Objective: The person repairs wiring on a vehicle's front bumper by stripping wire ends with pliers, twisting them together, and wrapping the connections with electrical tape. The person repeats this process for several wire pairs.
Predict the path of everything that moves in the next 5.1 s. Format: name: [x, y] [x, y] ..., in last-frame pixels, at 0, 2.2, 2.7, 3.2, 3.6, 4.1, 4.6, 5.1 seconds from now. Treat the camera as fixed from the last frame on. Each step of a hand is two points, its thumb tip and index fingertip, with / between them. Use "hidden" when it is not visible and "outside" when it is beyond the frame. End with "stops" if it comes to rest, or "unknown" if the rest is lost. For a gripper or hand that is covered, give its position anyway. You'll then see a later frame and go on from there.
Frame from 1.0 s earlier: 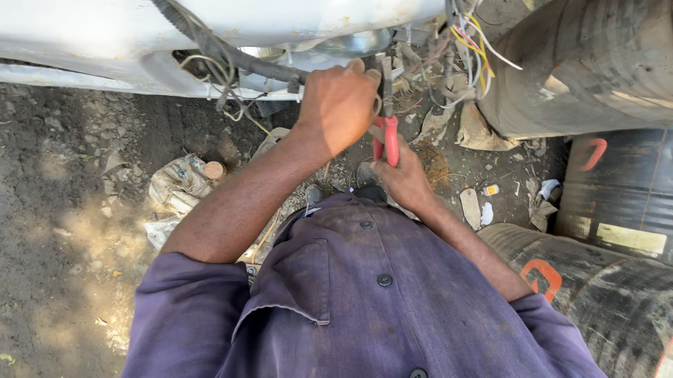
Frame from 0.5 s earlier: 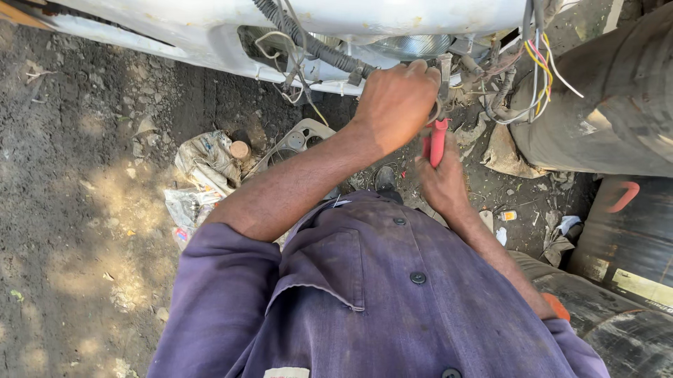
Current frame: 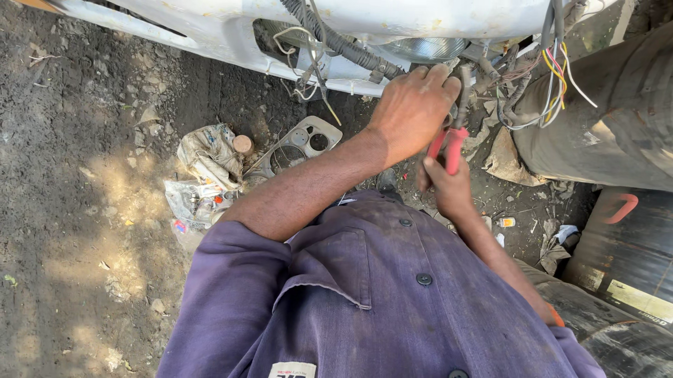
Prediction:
red-handled pliers: [455, 126] [318, 126] hidden hidden hidden hidden hidden hidden
thin grey wire pair: [313, 58] [313, 58] [313, 58] [313, 58] [313, 36] [299, 21] [311, 32] [313, 35]
left hand: [436, 108]/[446, 84] [336, 137]/[314, 113] outside outside [307, 24]/[303, 31] [264, 29]/[260, 29] [298, 47]/[296, 46] [282, 48]/[281, 45]
right hand: [425, 164]/[423, 160] [351, 205]/[347, 150] [403, 189]/[397, 172] [385, 120]/[382, 99] [316, 28]/[320, 27] outside [342, 21]/[321, 19] [371, 45]/[353, 49]

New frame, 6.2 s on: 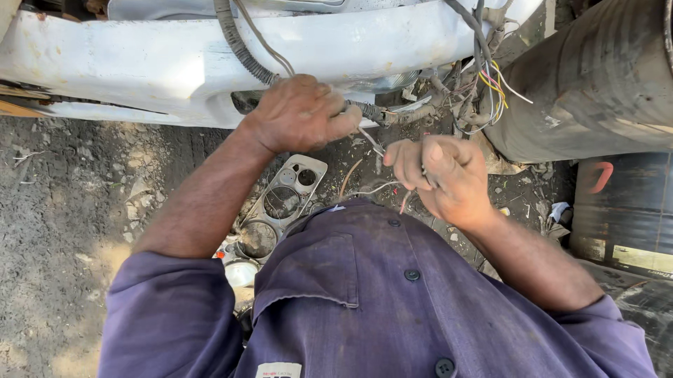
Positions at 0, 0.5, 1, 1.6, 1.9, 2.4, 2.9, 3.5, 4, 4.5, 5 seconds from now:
thin grey wire pair: [352, 121] [345, 135] [268, 84] [253, 70] [276, 79] [270, 34] [296, 50] [297, 41] [289, 68] stops
multicolored wire bundle with dark sleeves: [490, 76] [490, 76] [490, 76] [490, 76] [490, 76] [490, 76] [490, 76] [490, 76] [492, 81] [479, 93] [474, 100]
left hand: [345, 121]/[331, 124] [347, 121]/[357, 124] [303, 80]/[300, 67] [326, 106]/[344, 88] [348, 132]/[339, 124] [336, 89]/[346, 82] [366, 119]/[368, 102] [356, 124]/[368, 111] [462, 212]/[475, 192] [454, 109]/[449, 88] [453, 105]/[450, 101]
right hand: [437, 156]/[432, 186] [454, 215]/[460, 240] [554, 263]/[556, 291] [408, 143]/[384, 147] [384, 140]/[375, 168] [450, 222]/[448, 216] [425, 157]/[411, 149] [403, 149]/[408, 136] [479, 101]/[490, 81] [471, 100]/[470, 91] [465, 107]/[471, 99]

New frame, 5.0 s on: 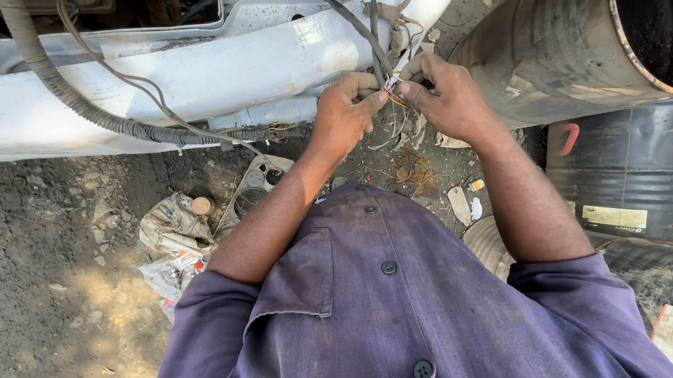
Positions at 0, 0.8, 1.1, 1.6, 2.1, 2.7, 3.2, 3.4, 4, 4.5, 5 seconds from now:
red-handled pliers: hidden hidden hidden hidden outside outside [346, 106] [344, 84] [474, 103] [533, 45] [563, 56]
multicolored wire bundle with dark sleeves: [391, 91] [391, 92] [389, 97] [360, 77] [364, 74] [381, 64] [366, 54] [356, 40] [368, 64] [412, 115] [415, 115]
left hand: [385, 94]/[384, 89] [381, 100]/[369, 81] [378, 98]/[384, 67] [361, 87]/[361, 78] outside outside [378, 69]/[368, 42] [373, 38]/[359, 24] [381, 42]/[376, 30] [438, 128]/[439, 109] [433, 121]/[437, 109]
right hand: [399, 94]/[405, 85] [408, 98]/[408, 85] [409, 98]/[400, 90] [363, 83]/[355, 67] [361, 43]/[359, 60] [369, 56]/[374, 48] [375, 65]/[378, 51] [373, 140]/[396, 89] [421, 167]/[428, 160] [458, 110]/[452, 102] [475, 119]/[471, 112]

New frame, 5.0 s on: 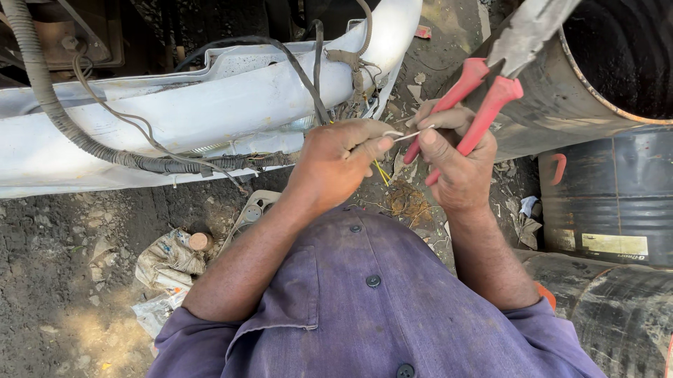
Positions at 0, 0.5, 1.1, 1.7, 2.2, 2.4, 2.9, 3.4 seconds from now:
red-handled pliers: [491, 82] [450, 142] [427, 150] [420, 171] [550, 155] [542, 158] [417, 157] [404, 169]
multicolored wire bundle with dark sleeves: [373, 139] [367, 121] [360, 127] [370, 122] [356, 109] [352, 106] [349, 125] [351, 121]
left hand: [388, 143]/[393, 133] [393, 127]/[399, 117] [398, 130]/[384, 133] [383, 136]/[385, 154] [353, 109]/[357, 112] [361, 104]/[363, 100] [389, 144]/[386, 142] [378, 146]/[373, 164]
right hand: [424, 140]/[424, 134] [416, 194]/[415, 150] [432, 175]/[435, 145] [441, 227]/[419, 220] [500, 196]/[516, 151] [480, 208]/[488, 163] [437, 194]/[428, 157] [422, 228]/[396, 213]

